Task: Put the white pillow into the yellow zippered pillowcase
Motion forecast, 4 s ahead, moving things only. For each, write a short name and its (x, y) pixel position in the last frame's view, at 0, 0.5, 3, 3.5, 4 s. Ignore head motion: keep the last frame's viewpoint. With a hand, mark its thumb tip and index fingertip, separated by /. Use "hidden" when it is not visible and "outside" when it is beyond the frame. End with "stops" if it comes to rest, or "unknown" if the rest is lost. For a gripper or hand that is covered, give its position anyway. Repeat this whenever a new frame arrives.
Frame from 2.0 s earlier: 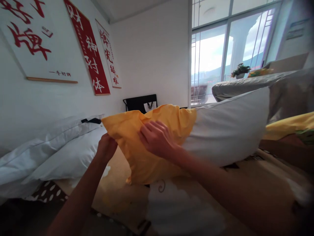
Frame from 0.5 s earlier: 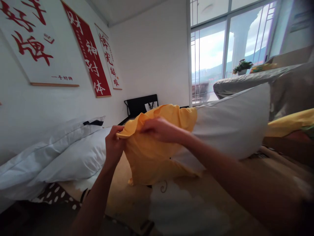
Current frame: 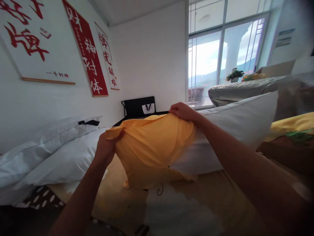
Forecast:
white pillow: (218, 139) (209, 146) (204, 151) (193, 144) (184, 147)
yellow zippered pillowcase: (150, 147) (133, 142) (129, 140) (132, 138) (132, 146)
left hand: (126, 133)/(122, 131) (107, 121)/(105, 122) unknown
right hand: (170, 110)/(172, 114) (169, 114)/(182, 122) (199, 119)/(203, 123) (197, 104)/(204, 104) (180, 135)/(180, 126)

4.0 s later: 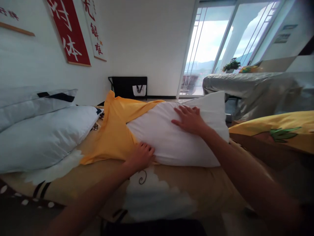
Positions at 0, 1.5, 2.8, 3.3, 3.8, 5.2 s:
white pillow: (174, 136) (187, 139) (179, 133) (181, 142) (176, 144) (183, 155)
yellow zippered pillowcase: (114, 131) (116, 136) (116, 132) (118, 138) (115, 138) (105, 124)
left hand: (155, 156)/(151, 154) (157, 150)/(160, 147) (154, 149)/(152, 149) (157, 142)/(157, 140) (159, 143)/(154, 136) (173, 119)/(175, 117)
right hand: (172, 123)/(174, 112) (172, 149)/(162, 140) (162, 142)/(155, 138) (162, 162)/(160, 162) (170, 121)/(172, 118) (163, 141)/(161, 142)

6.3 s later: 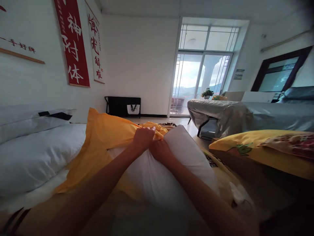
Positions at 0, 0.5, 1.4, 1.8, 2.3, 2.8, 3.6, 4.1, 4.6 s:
white pillow: (162, 170) (167, 154) (166, 154) (168, 154) (168, 156) (173, 159) (169, 170) (163, 182) (147, 174)
yellow zippered pillowcase: (108, 139) (114, 143) (123, 140) (122, 142) (126, 143) (132, 141) (143, 145) (142, 147) (139, 142)
left hand: (151, 134)/(152, 132) (148, 144)/(151, 141) (123, 125)/(121, 125) (115, 122)/(116, 124) (121, 129)/(117, 119) unknown
right hand: (152, 146)/(152, 147) (166, 137)/(164, 136) (160, 119)/(163, 127) (161, 129)/(165, 129) (172, 126)/(177, 128) (181, 142)/(178, 136) (131, 174)/(130, 171) (186, 153)/(187, 153) (170, 162)/(172, 157)

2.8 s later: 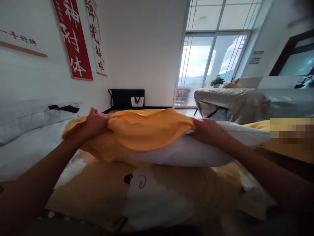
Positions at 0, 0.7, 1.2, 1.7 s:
white pillow: (182, 148) (177, 159) (171, 170) (155, 162)
yellow zippered pillowcase: (140, 131) (151, 135) (149, 138) (146, 132)
right hand: (190, 131)/(188, 125) (140, 162)/(139, 159) (194, 143)/(195, 143) (178, 151)/(179, 146)

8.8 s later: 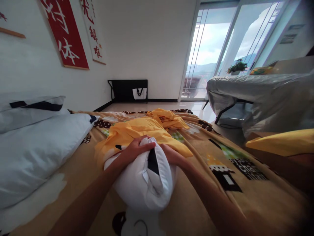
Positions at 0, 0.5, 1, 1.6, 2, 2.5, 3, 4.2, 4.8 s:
white pillow: (145, 176) (147, 162) (148, 169) (148, 170) (149, 166) (149, 155) (150, 165) (145, 160) (152, 159)
yellow zippered pillowcase: (137, 132) (137, 132) (137, 132) (132, 137) (131, 134) (133, 133) (134, 132) (134, 129) (134, 133)
left hand: (155, 143)/(152, 140) (150, 126)/(149, 130) (146, 139)/(150, 141) (133, 153)/(133, 154) (129, 147)/(132, 145) unknown
right hand: (151, 152)/(153, 159) (163, 142)/(160, 133) (142, 155)/(148, 145) (154, 161)/(152, 153) (152, 157)/(151, 153) (154, 137)/(153, 133) (156, 151)/(145, 142) (140, 145)/(140, 147) (160, 138)/(157, 139)

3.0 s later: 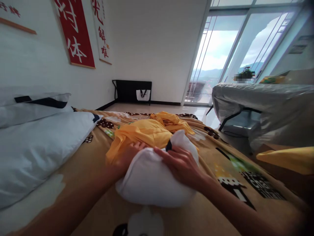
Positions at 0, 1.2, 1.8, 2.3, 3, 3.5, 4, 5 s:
white pillow: (156, 174) (150, 166) (158, 166) (163, 171) (168, 169) (179, 168) (184, 168) (180, 186)
yellow zippered pillowcase: (140, 136) (143, 136) (147, 146) (138, 144) (144, 149) (152, 144) (165, 152) (161, 173)
left hand: (143, 154)/(146, 153) (137, 139)/(134, 141) (130, 162)/(132, 152) (135, 157)/(133, 159) (124, 170)/(126, 161) (140, 147)/(141, 146) (158, 146)/(162, 143) (163, 157)/(161, 160)
right hand: (165, 159)/(153, 148) (145, 150)/(145, 151) (168, 144)/(164, 145) (156, 176)/(156, 148) (169, 157)/(168, 145) (181, 157)/(180, 144) (184, 151)/(186, 144) (181, 196)/(181, 162)

